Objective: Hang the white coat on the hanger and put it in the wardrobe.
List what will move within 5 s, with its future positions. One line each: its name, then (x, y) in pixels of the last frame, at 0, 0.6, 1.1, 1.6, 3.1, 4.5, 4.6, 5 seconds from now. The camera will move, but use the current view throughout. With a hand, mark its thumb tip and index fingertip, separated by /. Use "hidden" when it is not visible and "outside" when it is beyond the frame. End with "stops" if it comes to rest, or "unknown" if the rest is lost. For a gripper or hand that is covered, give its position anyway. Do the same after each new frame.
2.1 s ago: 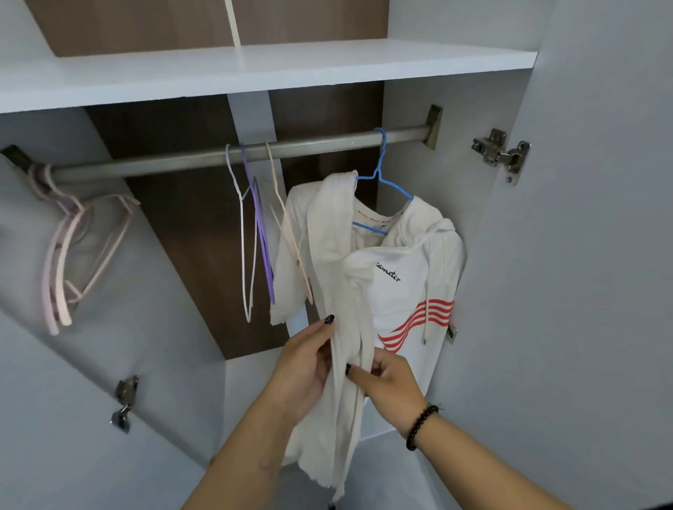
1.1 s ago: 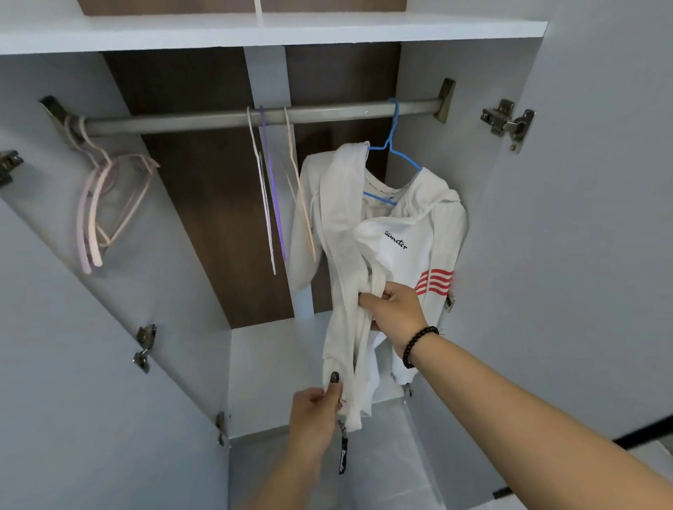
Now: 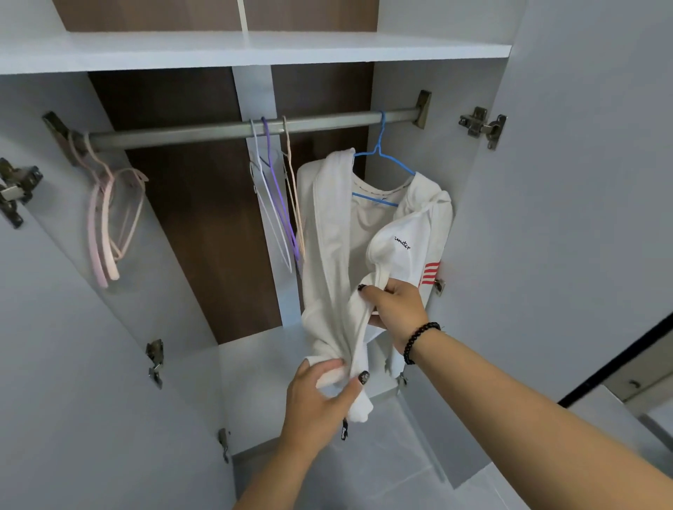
white hoodie with red stripes: (368, 261) (370, 265) (370, 267) (363, 266) (366, 265) (352, 269) (347, 270) (336, 265)
left hand: (360, 377)/(351, 365) (351, 355)/(356, 358) (359, 355)/(371, 358) (341, 371)/(341, 343) (364, 375)/(365, 364) (310, 379)/(313, 372) (299, 376)/(299, 370) (262, 393)/(264, 382)
right hand: (362, 290)/(359, 295) (379, 368)/(398, 391) (365, 412)/(361, 399) (378, 384)/(373, 372) (376, 382)/(371, 371) (337, 362)/(348, 366) (330, 355)/(337, 358) (311, 329)/(317, 331)

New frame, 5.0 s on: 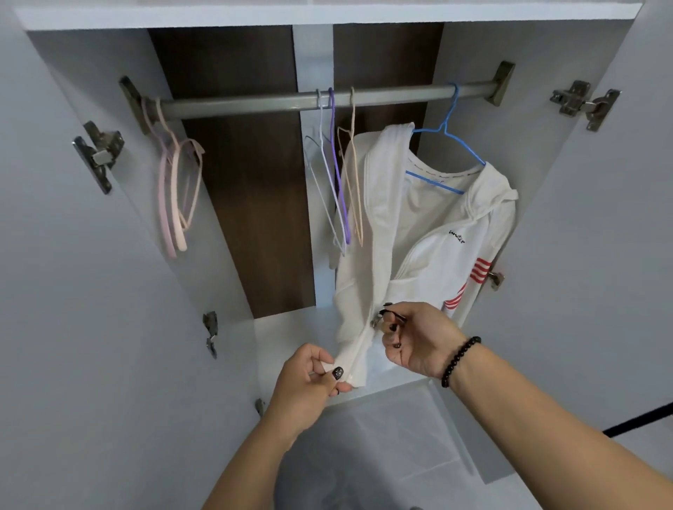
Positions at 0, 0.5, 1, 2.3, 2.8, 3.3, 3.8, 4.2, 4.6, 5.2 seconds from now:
white hoodie with red stripes: (412, 250) (421, 240) (431, 224) (430, 213) (411, 205) (426, 194) (412, 212) (409, 208) (418, 208) (426, 212)
left hand: (327, 375)/(330, 365) (380, 327)/(379, 318) (376, 309)/(384, 299) (400, 259)/(398, 253) (361, 260)/(358, 246) (409, 215)/(402, 213) (377, 249)/(367, 247) (407, 192)/(400, 193) (407, 211)/(398, 215) (418, 176)/(421, 177)
right hand: (382, 315)/(394, 319) (380, 306)/(393, 311) (401, 275)/(412, 274) (417, 239)/(425, 234) (409, 205)/(416, 201) (416, 204)/(423, 200) (421, 185)/(426, 180) (411, 183)/(415, 179) (428, 176)/(432, 171) (485, 180)/(482, 184)

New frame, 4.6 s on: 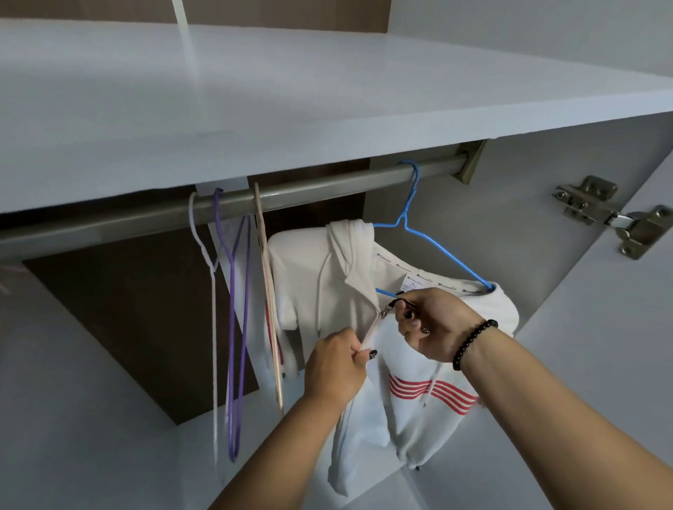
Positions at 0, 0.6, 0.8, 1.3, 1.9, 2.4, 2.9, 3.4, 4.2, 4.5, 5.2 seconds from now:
white hoodie with red stripes: (384, 352) (381, 351) (380, 336) (388, 327) (382, 349) (370, 343) (366, 356) (376, 373) (403, 357) (417, 355) (403, 329)
blue hanger: (403, 231) (403, 231) (403, 224) (406, 221) (398, 224) (391, 232) (390, 234) (388, 235) (436, 231) (450, 229) (437, 234)
left hand: (367, 345)/(354, 354) (377, 290)/(381, 289) (407, 244)/(402, 230) (418, 224)/(422, 234) (367, 229)/(349, 223) (308, 238)/(288, 226) (306, 233)/(300, 213) (323, 264)/(305, 255) (386, 326)/(352, 311) (417, 326)/(395, 310) (416, 508)/(409, 470)
right hand: (395, 306)/(402, 307) (468, 291)/(465, 296) (476, 287)/(486, 293) (478, 272)/(487, 293) (443, 256)/(442, 243) (461, 275)/(449, 269) (472, 275)/(454, 265) (482, 288)/(475, 252) (502, 302)/(503, 302) (509, 300)/(510, 300) (494, 493)/(484, 449)

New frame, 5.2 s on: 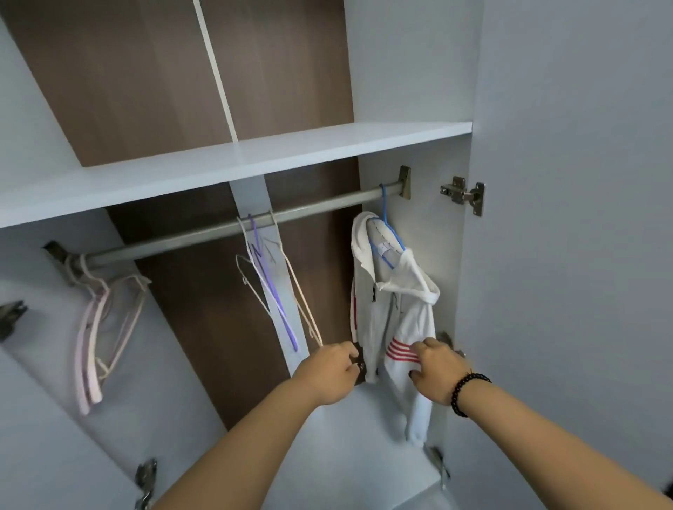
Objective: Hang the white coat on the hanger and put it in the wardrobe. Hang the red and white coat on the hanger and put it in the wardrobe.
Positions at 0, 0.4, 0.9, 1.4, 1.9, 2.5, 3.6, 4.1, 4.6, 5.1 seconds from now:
left hand: (353, 363)/(356, 354) outside/(405, 496) outside outside unknown
right hand: (413, 369)/(413, 351) outside/(480, 501) outside unknown

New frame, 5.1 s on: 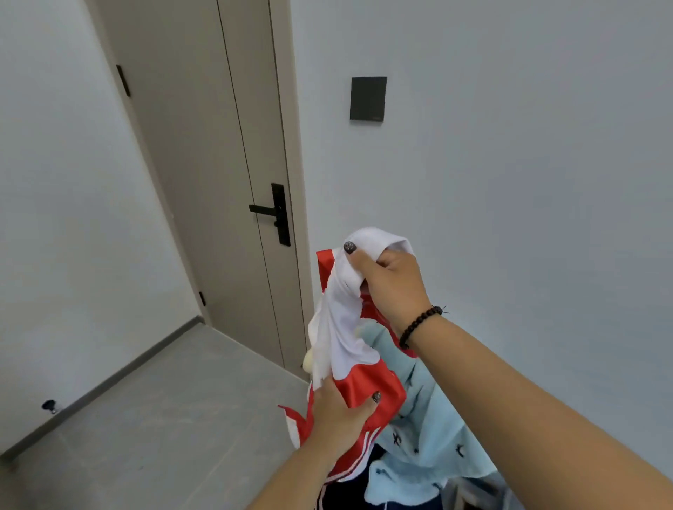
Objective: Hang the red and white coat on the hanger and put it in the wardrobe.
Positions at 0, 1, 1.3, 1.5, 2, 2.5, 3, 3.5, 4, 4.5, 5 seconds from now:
red and white jacket: (347, 358) (295, 332) (182, 356) (63, 403) outside hidden hidden outside outside hidden hidden
left hand: (376, 394)/(347, 376) (253, 198)/(283, 218) (100, 231)/(110, 249) outside outside unknown
right hand: (347, 246)/(358, 277) (297, 308)/(375, 223) (188, 281)/(209, 233) (2, 283)/(40, 254) unknown

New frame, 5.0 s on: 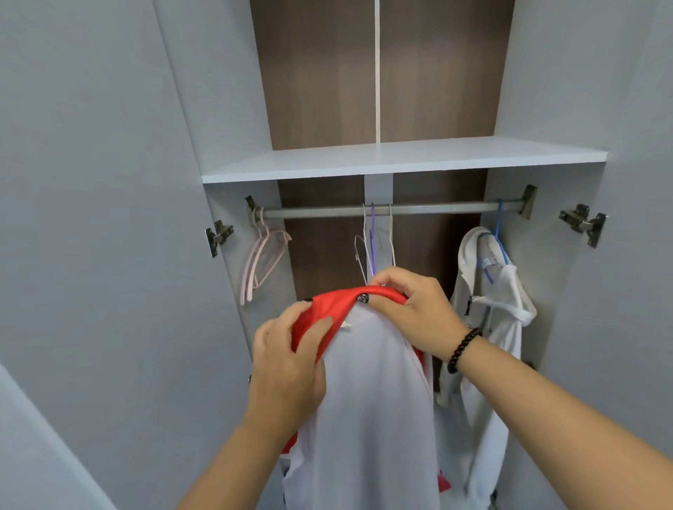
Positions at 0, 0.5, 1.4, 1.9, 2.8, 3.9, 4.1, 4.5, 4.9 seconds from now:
red and white jacket: (360, 400) (357, 358) (319, 270) (318, 283) (307, 430) outside outside outside hidden
thin peach hanger: (392, 244) (392, 244) (386, 268) (415, 265) (463, 400) outside outside outside outside
left hand: (314, 347)/(321, 308) (301, 339)/(306, 348) (316, 239)/(320, 249) (313, 247)/(318, 259) (317, 326)/(308, 352) outside outside outside outside
right hand: (362, 295)/(363, 295) (377, 281)/(379, 285) (379, 239)/(379, 243) (406, 232)/(403, 240) (448, 372)/(457, 393) outside outside outside outside

